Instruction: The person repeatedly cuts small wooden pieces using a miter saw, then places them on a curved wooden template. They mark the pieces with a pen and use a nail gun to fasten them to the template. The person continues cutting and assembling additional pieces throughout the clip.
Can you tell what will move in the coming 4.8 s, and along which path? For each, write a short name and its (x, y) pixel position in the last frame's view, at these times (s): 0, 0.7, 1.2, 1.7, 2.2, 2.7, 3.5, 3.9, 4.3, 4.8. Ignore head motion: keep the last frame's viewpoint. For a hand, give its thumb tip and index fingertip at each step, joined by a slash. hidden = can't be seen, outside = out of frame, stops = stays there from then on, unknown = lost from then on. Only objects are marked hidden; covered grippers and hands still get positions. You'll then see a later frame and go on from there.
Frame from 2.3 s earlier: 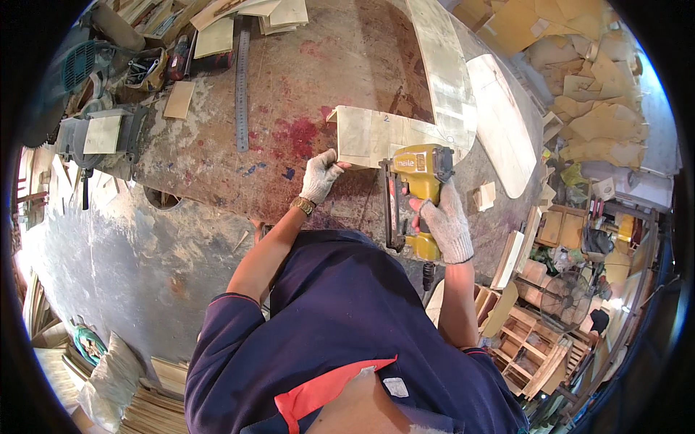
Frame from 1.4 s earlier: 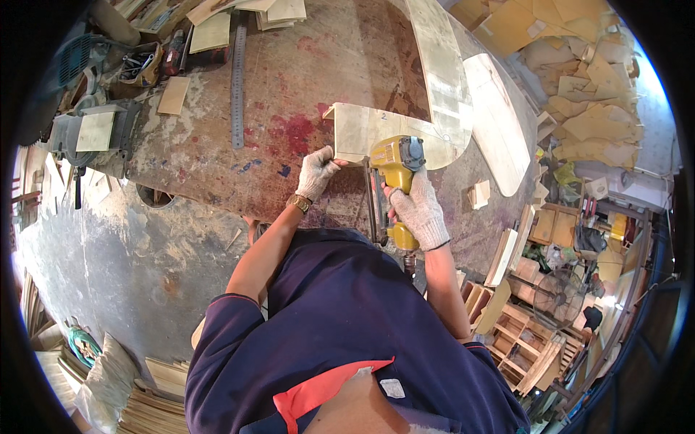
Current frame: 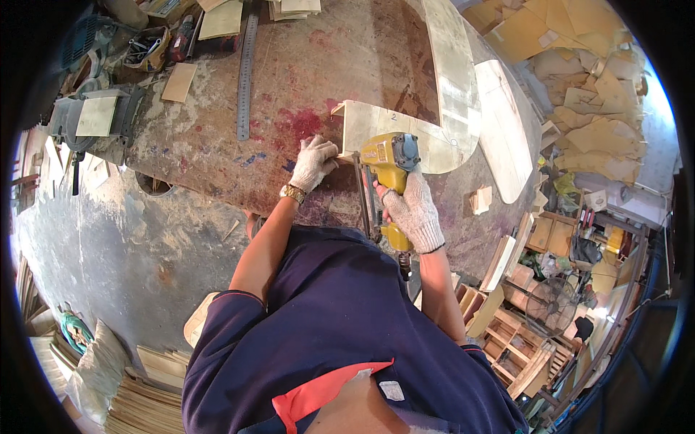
yellow pneumatic nail gun: (387, 187) (381, 185) (433, 214) (444, 223) stops
blue marker pen: hidden hidden hidden hidden hidden hidden (359, 201) (368, 191) (385, 164) (371, 167)
left hand: (336, 165)/(333, 158) (337, 166)/(333, 158) (341, 158)/(329, 152) (314, 148)/(304, 135) (303, 168)/(293, 143) (305, 168)/(293, 143) (359, 176)/(363, 191) (304, 156)/(311, 161) (333, 137)/(322, 143) (336, 135)/(322, 145)
right hand: (381, 186)/(393, 172) (375, 184)/(392, 170) (428, 219)/(440, 206) (459, 207)/(478, 192) (550, 192)/(561, 179) (555, 183)/(563, 176) (361, 196)/(353, 207) (367, 199)/(362, 193) (378, 154)/(365, 152) (358, 155)/(360, 152)

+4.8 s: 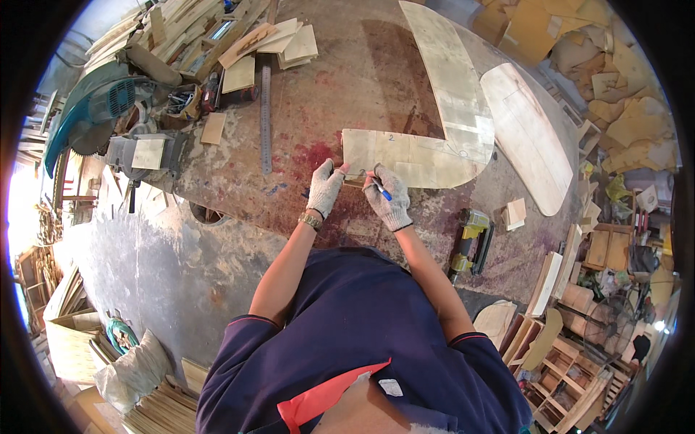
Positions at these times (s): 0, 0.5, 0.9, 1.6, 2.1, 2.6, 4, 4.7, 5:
blue marker pen: (381, 189) (419, 196) (468, 187) (503, 234) (508, 221) (513, 208) (536, 293) (521, 284) (526, 286)
stack of small wooden blocks: (516, 214) (516, 214) (516, 214) (516, 214) (498, 194) (511, 202) (524, 275) (525, 273) (530, 273)
left hand: (347, 163)/(337, 173) (347, 164)/(339, 175) (341, 169)/(340, 174) (315, 193)/(315, 201) (385, 213)/(384, 221) (383, 211)/(382, 217) (390, 214)/(388, 221) (391, 216)/(388, 223) (386, 220)/(388, 222)
right hand: (367, 179)/(370, 176) (409, 175)/(405, 173) (466, 169)/(457, 169) (504, 222)/(503, 237) (494, 191)/(503, 204) (504, 201)/(515, 206) (543, 282)/(541, 281) (522, 276)/(523, 276) (526, 276)/(526, 275)

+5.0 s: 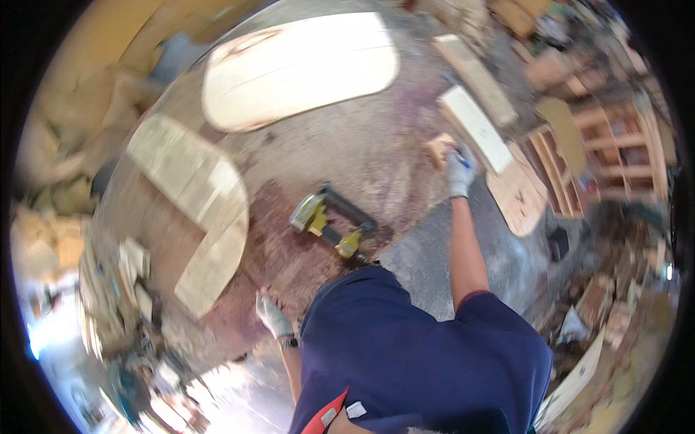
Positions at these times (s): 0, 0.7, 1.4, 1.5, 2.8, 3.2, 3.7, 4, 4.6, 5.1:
blue marker pen: (459, 157) (308, 231) (304, 284) (303, 287) (262, 309) (286, 256) (275, 249) (283, 255) (272, 253) (271, 250)
rectangular plywood piece: (169, 375) (169, 375) (169, 375) (169, 375) (238, 321) (250, 274) (245, 272) (251, 272) (244, 275) (242, 274)
left hand: (264, 289)/(271, 284) (272, 294)/(272, 287) (220, 350)/(220, 346) (217, 352)/(217, 348) (242, 326)/(249, 326) (250, 294)/(247, 292) (248, 290)/(242, 290) (241, 296)/(238, 296) (233, 295)/(232, 290) (225, 294)/(194, 297)
right hand: (447, 150)/(448, 149) (312, 248)/(302, 242) (298, 280)/(290, 274) (296, 284)/(288, 279) (264, 312)/(255, 310) (274, 254)/(273, 249) (263, 250)/(264, 244) (268, 255)/(272, 252) (260, 258)/(259, 252) (256, 255)/(256, 251)

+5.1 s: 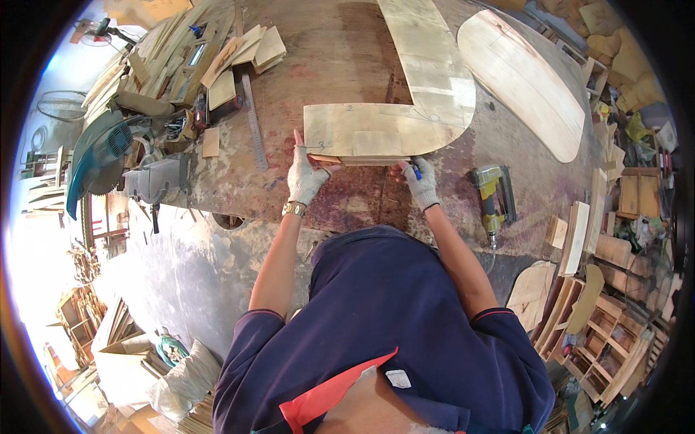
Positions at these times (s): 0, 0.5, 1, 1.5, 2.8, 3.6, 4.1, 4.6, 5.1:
blue marker pen: (416, 170) (406, 168) (403, 167) (402, 168) (433, 203) (426, 211) (407, 166) (408, 224) (438, 390)
rectangular plywood piece: (371, 162) (366, 160) (362, 160) (361, 161) (375, 160) (375, 160) (371, 161) (360, 215) (269, 217)
left hand: (336, 161)/(300, 132) (322, 142)/(311, 128) (316, 144)/(309, 127) (320, 149)/(309, 129) (374, 182)/(375, 181) (405, 225)/(404, 229) (381, 218)/(371, 201) (359, 242)/(379, 196) (288, 235)/(294, 196)
right hand: (401, 160)/(399, 158) (391, 160)/(391, 156) (388, 159)/(388, 158) (388, 159)/(388, 156) (431, 198)/(427, 200) (422, 207)/(419, 213) (395, 164)/(395, 171) (392, 219)/(391, 228) outside/(453, 390)

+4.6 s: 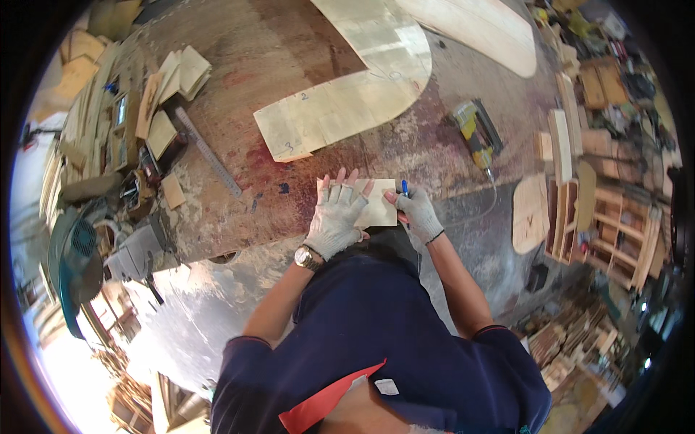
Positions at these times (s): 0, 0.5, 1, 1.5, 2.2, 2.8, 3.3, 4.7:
blue marker pen: (405, 190) (513, 349) hidden hidden hidden hidden hidden hidden
rectangular plywood piece: (358, 203) (268, 243) (209, 328) (149, 273) (129, 258) stops
teal miter saw: (74, 260) (74, 260) (74, 260) (74, 260) (89, 261) (125, 232) (126, 229) (138, 232)
left hand: (364, 227)/(368, 175) (292, 250)/(281, 210) (234, 329)/(208, 306) (167, 277)/(145, 260) (146, 256)/(136, 242) stops
right hand: (387, 191)/(390, 200) (540, 386)/(526, 344) outside unknown

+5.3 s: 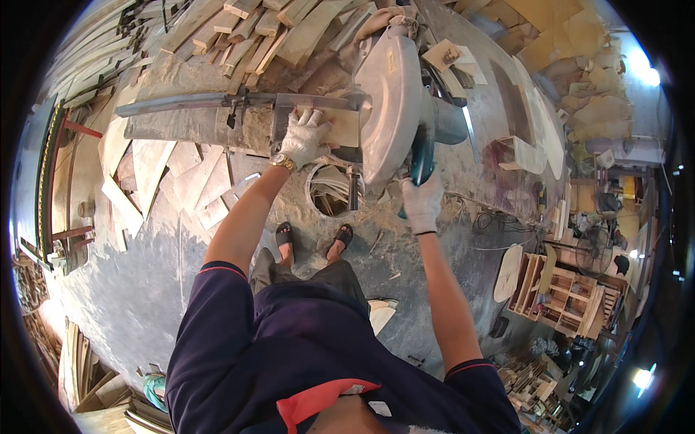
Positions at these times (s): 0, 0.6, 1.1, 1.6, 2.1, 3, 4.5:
teal miter saw: (400, 111) (404, 104) (404, 106) (405, 106) (406, 106) (404, 110) (457, 65)
left hand: (332, 146)/(331, 119) (334, 146)/(333, 119) (332, 146)/(332, 119) (333, 147)/(333, 120) (333, 147)/(333, 121) (333, 148)/(333, 121) (297, 147)/(309, 132)
right hand: (404, 180)/(426, 166) (413, 171)/(430, 163) (413, 173)/(429, 165) (411, 178)/(428, 169) (411, 177)/(428, 169) (407, 184)/(425, 172) (482, 64)/(471, 72)

